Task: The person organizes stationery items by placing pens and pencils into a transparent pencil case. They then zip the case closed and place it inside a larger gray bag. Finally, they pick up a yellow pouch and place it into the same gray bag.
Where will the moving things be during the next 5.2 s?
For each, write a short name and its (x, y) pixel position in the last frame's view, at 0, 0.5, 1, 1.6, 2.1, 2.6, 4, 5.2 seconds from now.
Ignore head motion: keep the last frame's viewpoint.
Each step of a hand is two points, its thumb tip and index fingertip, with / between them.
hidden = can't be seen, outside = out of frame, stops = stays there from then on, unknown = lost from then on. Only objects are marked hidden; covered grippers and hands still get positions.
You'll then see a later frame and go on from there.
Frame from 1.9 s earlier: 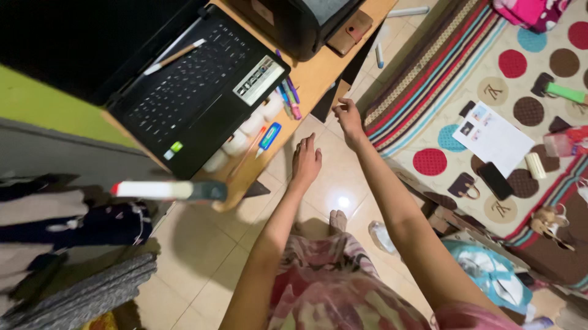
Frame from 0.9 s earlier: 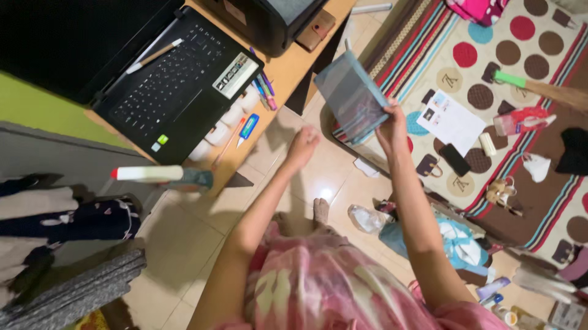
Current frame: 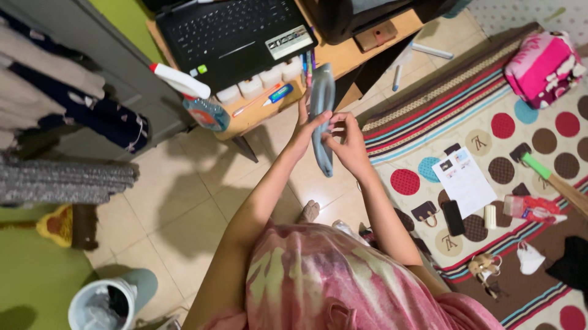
transparent mesh pencil case: (322, 117) (297, 128) (267, 79) (241, 49) (240, 34) (330, 30) (301, 100) (302, 116)
brown pen with white cap: outside outside outside (213, 4) outside (337, 46) hidden hidden
blue correction pen: (279, 94) (279, 94) hidden hidden hidden hidden (303, 68) hidden
orange pencil: (255, 100) (255, 100) hidden hidden hidden hidden hidden (307, 71)
left hand: (324, 115)/(309, 90) (262, 119)/(278, 111) (242, 63)/(240, 57) (216, 36)/(208, 35) (215, 18)/(207, 17) (318, 5)/(319, 11) (288, 82)/(287, 83) (291, 93)/(294, 101)
right hand: (323, 134)/(333, 120) (325, 115)/(330, 98) (293, 25)/(295, 24) outside outside (346, 29)/(342, 18) (311, 49)/(307, 37) (316, 57)/(308, 45)

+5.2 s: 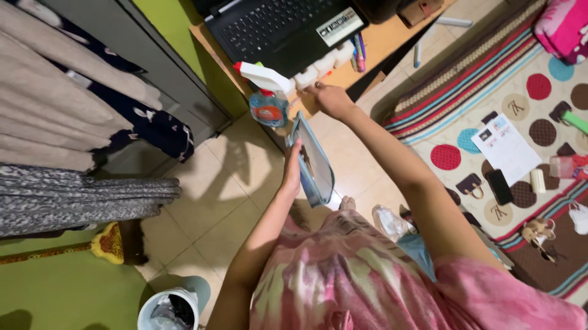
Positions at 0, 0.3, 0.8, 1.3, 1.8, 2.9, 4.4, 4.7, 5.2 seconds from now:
transparent mesh pencil case: (312, 161) (310, 165) (332, 135) (350, 125) (370, 84) outside (345, 13) (367, 4) (355, 17)
orange pencil: (309, 94) (305, 100) (379, 84) hidden hidden hidden hidden hidden hidden
left hand: (297, 142)/(301, 146) (292, 146)/(297, 147) (322, 111)/(320, 109) (339, 97)/(340, 95) (352, 55)/(341, 56) outside outside outside outside
right hand: (317, 101)/(307, 90) (306, 105)/(306, 92) (389, 82)/(387, 81) (361, 106)/(363, 96) (431, 9)/(427, 10) outside outside outside outside

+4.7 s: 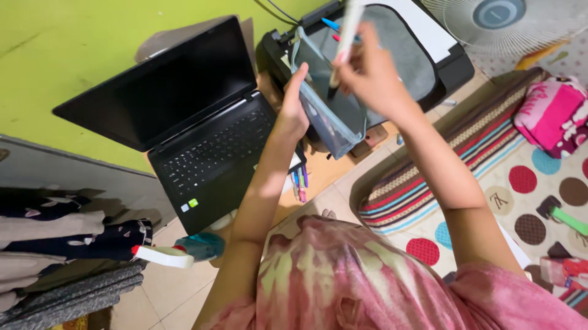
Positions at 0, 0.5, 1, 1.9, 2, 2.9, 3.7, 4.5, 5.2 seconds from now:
transparent mesh pencil case: (328, 99) (315, 111) (289, 153) (301, 178) (302, 175) (297, 191) (293, 193) (317, 182) (294, 203)
purple pen: (305, 174) (305, 174) (322, 153) (333, 139) (341, 141) (297, 194) (291, 193) (316, 181) (293, 200)
pen with pink cap: (301, 187) (301, 187) (301, 187) (301, 187) (301, 187) (301, 187) (322, 135) (326, 195) (285, 207)
lime green pen: hidden hidden hidden hidden hidden (312, 148) (312, 148) (312, 148) (322, 136)
left hand: (301, 66)/(306, 73) (279, 84)/(299, 91) (262, 135)/(280, 139) (279, 156)/(292, 157) (278, 156)/(293, 155) (269, 174)/(278, 175) (263, 178)/(276, 177) (294, 164)/(301, 165) (263, 190)/(271, 182)
right hand: (338, 63)/(347, 37) (344, 69)/(338, 53) (338, 130)/(335, 128) (335, 145)/(339, 147) (344, 150)/(343, 144) (304, 175)/(299, 174) (330, 144)/(334, 145) (335, 136)/(331, 136) (323, 142)/(328, 139)

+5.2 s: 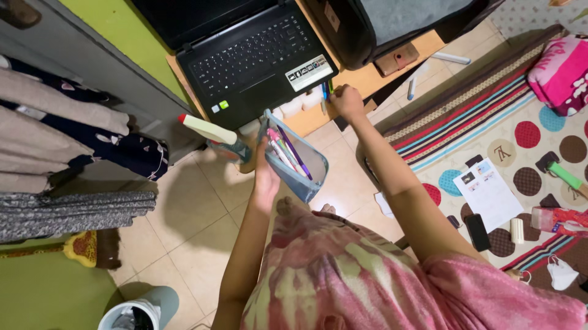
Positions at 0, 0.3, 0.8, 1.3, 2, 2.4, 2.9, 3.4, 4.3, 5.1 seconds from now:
transparent mesh pencil case: (294, 158) (307, 156) (343, 134) (342, 117) (340, 34) (343, 24) (334, 28) (278, 34) (333, 35) (294, 41)
purple pen: (294, 153) (307, 149) hidden hidden hidden hidden hidden hidden hidden hidden
pen with pink cap: (287, 152) (298, 146) hidden hidden hidden hidden hidden hidden hidden hidden
lime green pen: (331, 90) (340, 90) (372, 96) (325, 107) (317, 25) (321, 14) hidden hidden hidden hidden
blue pen: hidden hidden hidden hidden outside outside (309, 22) hidden hidden hidden
blue pen: hidden hidden outside outside outside outside (359, 23) (343, 46) outside (275, 37)
red pen: hidden hidden hidden hidden outside outside outside outside outside (372, 15)
left hand: (263, 141)/(272, 133) (277, 132)/(289, 128) (322, 102)/(332, 102) (312, 79)/(323, 85) outside outside outside (225, 13)/outside (288, 5)/outside (244, 18)/(267, 3)
right hand: (331, 96)/(337, 94) (340, 98)/(351, 98) (389, 76)/(390, 74) (376, 55)/(377, 47) outside outside outside (359, 57)/(363, 49) outside (360, 4)/(372, 0)

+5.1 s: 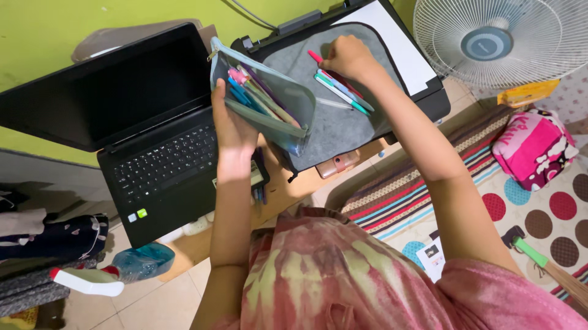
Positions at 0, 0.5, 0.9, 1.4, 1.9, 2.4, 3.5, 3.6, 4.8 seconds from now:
transparent mesh pencil case: (264, 99) (286, 101) (325, 93) (264, 93) (289, 98) (306, 99) (293, 156) (302, 166) (316, 169)
red pen: (334, 74) (342, 34) (307, 63) (242, 99) (261, 96) (276, 94) hidden hidden hidden
light blue multicolor pen: (345, 90) (345, 90) (345, 90) (345, 90) (351, 68) (305, 99) (287, 145) (296, 153) (318, 157)
purple pen: hidden hidden hidden hidden hidden hidden hidden (304, 130) (357, 122)
left hand: (217, 82)/(239, 69) (242, 82)/(257, 75) (281, 70)/(306, 58) (214, 83)/(240, 66) (242, 81)/(259, 67) (261, 74)/(282, 68) (257, 134)/(276, 125) (266, 146)/(284, 137) (289, 144)/(304, 143)
right hand: (323, 66)/(334, 63) outside (317, 33)/(323, 21) (354, 75)/(351, 73) (342, 64)/(352, 60) (320, 60)/(315, 28) (331, 132)/(326, 132) (316, 134)/(317, 134) (382, 86)/(369, 84)

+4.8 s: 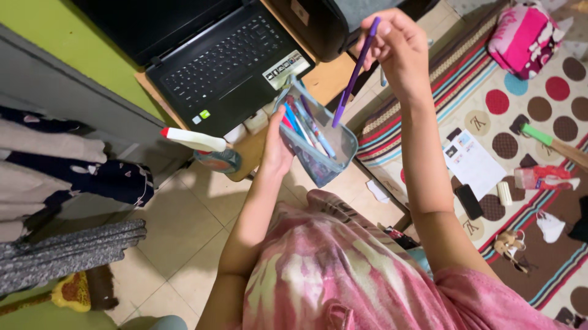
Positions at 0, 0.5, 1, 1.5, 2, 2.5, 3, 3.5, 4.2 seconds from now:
transparent mesh pencil case: (314, 133) (307, 139) (299, 154) (301, 136) (315, 124) (295, 147) (295, 145) (309, 134) (316, 98)
purple pen: (356, 72) (297, 135) hidden hidden hidden hidden hidden hidden hidden
blue pen: hidden hidden (307, 85) (356, 62) (333, 97) (300, 150) hidden hidden hidden
slim white pen: hidden hidden hidden hidden hidden hidden (319, 92) (351, 96) hidden
left hand: (280, 109)/(297, 104) (266, 123)/(283, 111) (260, 135)/(274, 125) (263, 114)/(280, 103) (277, 101)/(294, 92) (254, 133)/(268, 119) (254, 130)/(267, 116) (270, 113)/(288, 103) (269, 79)/(296, 67)
right hand: (382, 21)/(366, 22) (326, 41)/(321, 48) (305, 86)/(312, 82) (391, 34)/(384, 31) (336, 54)/(324, 49) (314, 100)/(322, 99) (336, 97)/(337, 97) (386, 47)/(373, 51) outside

